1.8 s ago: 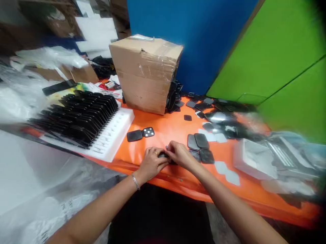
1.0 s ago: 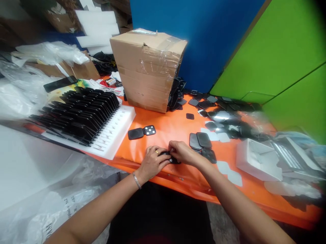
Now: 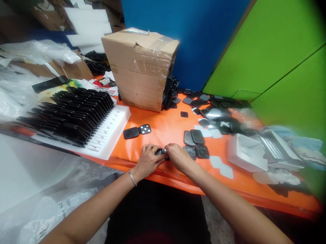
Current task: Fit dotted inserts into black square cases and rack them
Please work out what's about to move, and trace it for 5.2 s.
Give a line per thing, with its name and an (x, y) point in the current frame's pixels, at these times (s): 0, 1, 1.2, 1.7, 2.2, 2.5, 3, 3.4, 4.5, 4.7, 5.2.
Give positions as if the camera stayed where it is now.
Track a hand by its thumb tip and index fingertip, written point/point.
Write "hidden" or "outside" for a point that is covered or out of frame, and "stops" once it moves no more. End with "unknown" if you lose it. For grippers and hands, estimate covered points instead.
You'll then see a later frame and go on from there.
black hinged square case: (163, 153) (165, 155) (164, 155) (148, 143) (142, 139) (139, 137) (134, 138) stops
black hinged square case: (190, 144) (190, 144) (190, 144) (190, 144) (190, 144) (190, 144) (189, 145) (176, 156) (173, 154) stops
small white stick tool: (174, 157) (179, 167) (197, 169) (200, 164) (201, 164) (214, 165) (215, 159) (198, 161) hidden hidden hidden
left hand: (165, 159)/(169, 156) (166, 160)/(169, 156) (165, 159)/(164, 149) (150, 149)/(149, 143) unknown
right hand: (169, 153)/(168, 156) (178, 173)/(177, 172) (196, 172)/(196, 170) (199, 164)/(197, 164) (200, 164)/(198, 162) (210, 166)/(209, 163) (218, 157)/(213, 156) (196, 160)/(192, 157) (177, 156)/(175, 159) (178, 157)/(175, 159) (180, 157)/(177, 160)

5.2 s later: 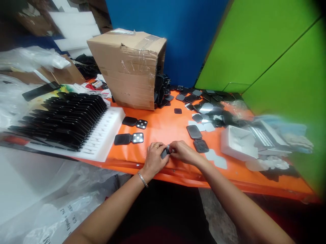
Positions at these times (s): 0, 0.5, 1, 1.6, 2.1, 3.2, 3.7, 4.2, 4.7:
small white stick tool: hidden (184, 151) hidden hidden (184, 149) (179, 147) (179, 152) (179, 157) (174, 146)
right hand: (174, 153)/(172, 156) (183, 152)/(180, 151) (178, 151)/(175, 155) (181, 151)/(178, 152) (184, 149)/(182, 149) (176, 152)/(175, 151) (176, 149)/(175, 152) (177, 159)/(176, 159) (173, 147)/(171, 147)

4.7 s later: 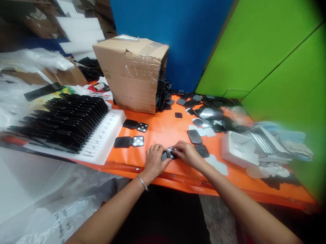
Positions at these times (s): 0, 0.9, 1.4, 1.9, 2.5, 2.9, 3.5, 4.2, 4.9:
black hinged square case: (168, 154) (169, 155) (168, 155) (168, 155) (171, 155) (157, 124) stops
black hinged square case: (198, 144) (198, 144) (198, 144) (198, 144) (198, 144) (198, 144) (202, 144) (172, 154) (169, 155)
small white stick tool: (175, 150) hidden hidden hidden (200, 160) (198, 160) (198, 161) hidden hidden
left hand: (171, 159)/(168, 150) (171, 159)/(168, 151) (171, 159)/(168, 150) (171, 159)/(168, 150) (171, 158)/(170, 149) (160, 126)/(161, 121) (194, 148)/(197, 143) (171, 158)/(172, 150) (171, 158)/(173, 150)
right hand: (174, 151)/(172, 151) (172, 150)/(171, 150) (172, 150)/(169, 152) (170, 150)/(171, 151) (195, 160)/(195, 159) (196, 159)/(195, 159) (196, 160)/(194, 160) (176, 156)/(173, 156) (177, 157)/(175, 158)

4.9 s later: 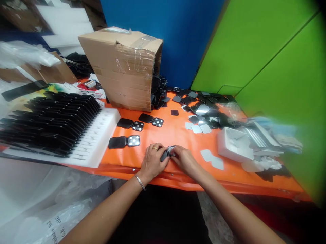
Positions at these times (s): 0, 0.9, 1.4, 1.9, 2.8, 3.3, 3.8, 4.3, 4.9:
small white stick tool: hidden hidden hidden (179, 147) (179, 155) (177, 147) hidden hidden hidden
right hand: (174, 155)/(172, 156) (180, 152)/(178, 156) (179, 155)/(177, 155) (179, 146)/(177, 147) (177, 157)/(176, 157) (178, 147)/(175, 148) (178, 147)/(175, 149) (175, 158)/(173, 160) (176, 152)/(174, 153)

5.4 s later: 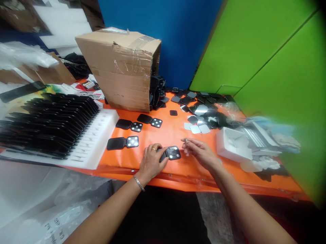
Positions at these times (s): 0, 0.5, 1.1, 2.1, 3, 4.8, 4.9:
black hinged square case: (169, 154) (167, 154) (168, 153) (166, 154) (168, 154) (153, 137) (153, 137)
small white stick tool: (185, 142) (181, 152) (176, 165) hidden (193, 151) (190, 153) (191, 153)
left hand: (167, 158)/(168, 148) (167, 158)/(169, 148) (167, 158)/(168, 148) (167, 157)/(167, 148) (166, 157)/(167, 149) (172, 99)/(170, 94) (172, 97)/(171, 96)
right hand: (184, 144)/(179, 143) (176, 153)/(175, 157) (175, 166)/(174, 169) (171, 149)/(168, 149) (195, 148)/(194, 148) (191, 152)/(189, 154) (191, 152)/(189, 154)

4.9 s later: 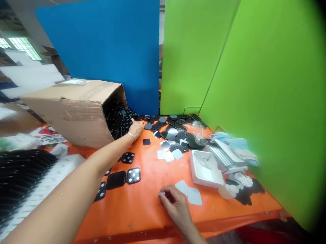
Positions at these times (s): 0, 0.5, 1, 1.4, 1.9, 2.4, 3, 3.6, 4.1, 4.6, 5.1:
black hinged square case: hidden hidden (152, 211) (144, 212) (142, 204) stops
small white stick tool: (162, 194) (165, 192) (174, 188) (168, 189) hidden hidden hidden hidden hidden hidden hidden
left hand: (142, 127)/(142, 126) (153, 144)/(155, 144) (152, 222)/(156, 218) (137, 222)/(143, 208) (140, 213)/(144, 201) (144, 211)/(145, 195) (143, 210)/(146, 194) (144, 210)/(146, 196) (144, 211)/(146, 196) (142, 210)/(148, 203) (143, 211)/(150, 205)
right hand: (162, 193)/(161, 195) (164, 192)/(164, 194) (171, 189)/(172, 188) (166, 191)/(167, 187) (151, 205)/(148, 206) (153, 206)/(150, 206) (153, 204)/(151, 212) (146, 234)/outside (152, 197)/(149, 199) (151, 199)/(148, 203) (153, 195)/(150, 194)

